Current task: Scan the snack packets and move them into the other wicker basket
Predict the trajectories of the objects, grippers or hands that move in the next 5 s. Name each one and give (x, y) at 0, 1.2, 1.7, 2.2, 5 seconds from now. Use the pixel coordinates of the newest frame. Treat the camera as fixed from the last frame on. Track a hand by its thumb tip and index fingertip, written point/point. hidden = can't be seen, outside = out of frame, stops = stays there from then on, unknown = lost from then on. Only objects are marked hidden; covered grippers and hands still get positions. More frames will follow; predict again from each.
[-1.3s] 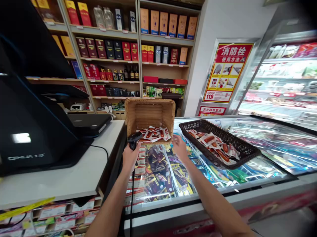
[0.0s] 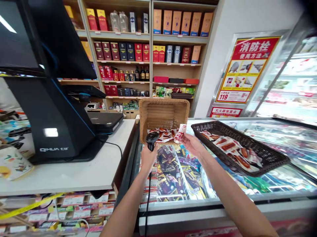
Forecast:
black handheld barcode scanner: hidden (169, 143) (169, 143) (169, 143) (174, 147)
red and white snack packet: (180, 133) (187, 136) (185, 138) (185, 139) (192, 141)
right hand: (182, 130)/(182, 135) (188, 140)/(189, 135) (186, 142)/(186, 137) (185, 142)/(186, 137) (189, 138)/(193, 136)

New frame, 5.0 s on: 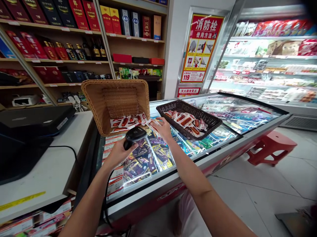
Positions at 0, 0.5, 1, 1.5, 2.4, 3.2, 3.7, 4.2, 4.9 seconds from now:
black handheld barcode scanner: (134, 136) (134, 136) (120, 130) (82, 130) (101, 130) (111, 134) (111, 132) (112, 133) (130, 133)
red and white snack packet: (154, 125) (154, 125) (161, 119) hidden hidden hidden hidden hidden hidden
red and white snack packet: hidden hidden hidden hidden (134, 119) (130, 138) (129, 137) (146, 125) (148, 122)
left hand: (138, 145)/(133, 145) (139, 146)/(131, 147) (127, 137)/(120, 142) (94, 132)/(91, 134) (112, 136)/(107, 138) (126, 139)/(117, 140) (126, 140)/(118, 140) (127, 136)/(118, 139) (136, 141)/(131, 143)
right hand: (150, 123)/(155, 120) (150, 123)/(154, 121) (158, 119)/(162, 115) (145, 113)/(146, 113) (137, 121)/(136, 120) (134, 143)/(130, 140) (134, 140)/(133, 137) (147, 128)/(145, 124) (150, 125)/(148, 122)

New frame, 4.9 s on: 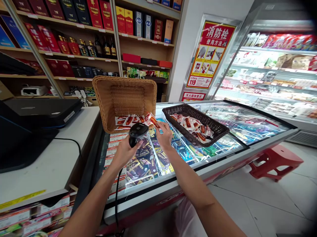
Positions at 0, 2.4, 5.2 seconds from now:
black handheld barcode scanner: (137, 132) (128, 129) (112, 126)
left hand: (142, 141)/(137, 142) (142, 137)/(132, 137) (122, 131)/(118, 133)
right hand: (157, 126)/(154, 123) (152, 128)/(151, 125) (149, 125)/(149, 122)

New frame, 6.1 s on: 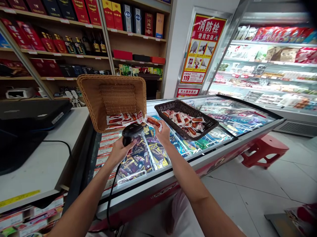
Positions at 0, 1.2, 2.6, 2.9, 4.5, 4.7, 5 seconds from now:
black handheld barcode scanner: (131, 132) (99, 125) (129, 132) (130, 132) (101, 127) (105, 127) (109, 126)
red and white snack packet: hidden (137, 116) (152, 121) (152, 121) hidden hidden hidden
red and white snack packet: hidden hidden hidden hidden (132, 119) (136, 121) (141, 122)
left hand: (140, 142)/(132, 144) (109, 130)/(106, 133) (137, 140)/(130, 143) (138, 140)/(131, 144) (111, 131)/(109, 134) unknown
right hand: (155, 125)/(156, 122) (138, 122)/(136, 121) (161, 120)/(156, 123) (159, 121)/(156, 122) (127, 125)/(135, 119) (137, 120)/(139, 121) (144, 122)/(147, 121)

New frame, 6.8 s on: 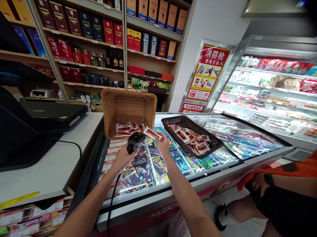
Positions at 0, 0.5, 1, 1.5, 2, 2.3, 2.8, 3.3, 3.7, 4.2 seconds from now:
black handheld barcode scanner: hidden (135, 140) (136, 140) (136, 140) (136, 141) (136, 140) (104, 132) (108, 133) (115, 133) (128, 136)
red and white snack packet: (153, 134) (153, 135) (156, 133) (155, 133) (155, 134) (158, 132) (174, 131) hidden hidden hidden
red and white snack packet: hidden hidden hidden hidden hidden hidden hidden (131, 130) (149, 139) (153, 141)
right hand: (155, 135)/(156, 133) (155, 135)/(156, 133) (158, 134)/(159, 132) (157, 135)/(158, 133) (157, 136)/(158, 133) (160, 134)/(161, 131) (174, 132)/(173, 128) (128, 138)/(126, 136) (153, 140)/(148, 139) (151, 136)/(153, 134)

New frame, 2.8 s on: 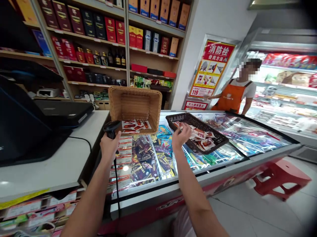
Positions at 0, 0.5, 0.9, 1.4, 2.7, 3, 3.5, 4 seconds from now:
black handheld barcode scanner: (112, 128) (116, 129) (123, 129) (135, 132) (143, 136) (144, 136) (130, 130) (119, 130)
red and white snack packet: hidden (137, 127) (154, 136) (159, 137) (161, 131) (164, 130) (205, 134) hidden
left hand: (120, 132)/(116, 134) (123, 133)/(119, 134) (130, 134)/(127, 136) (142, 139)/(135, 142) (148, 145)/(141, 147) (149, 145)/(141, 147) (139, 136)/(130, 141) (126, 134)/(123, 136)
right hand: (180, 128)/(178, 125) (134, 135)/(132, 133) (159, 136)/(154, 135) (157, 132)/(158, 130) (161, 131)/(162, 129) (161, 130)/(163, 128) (202, 132)/(209, 127) (144, 127)/(145, 128)

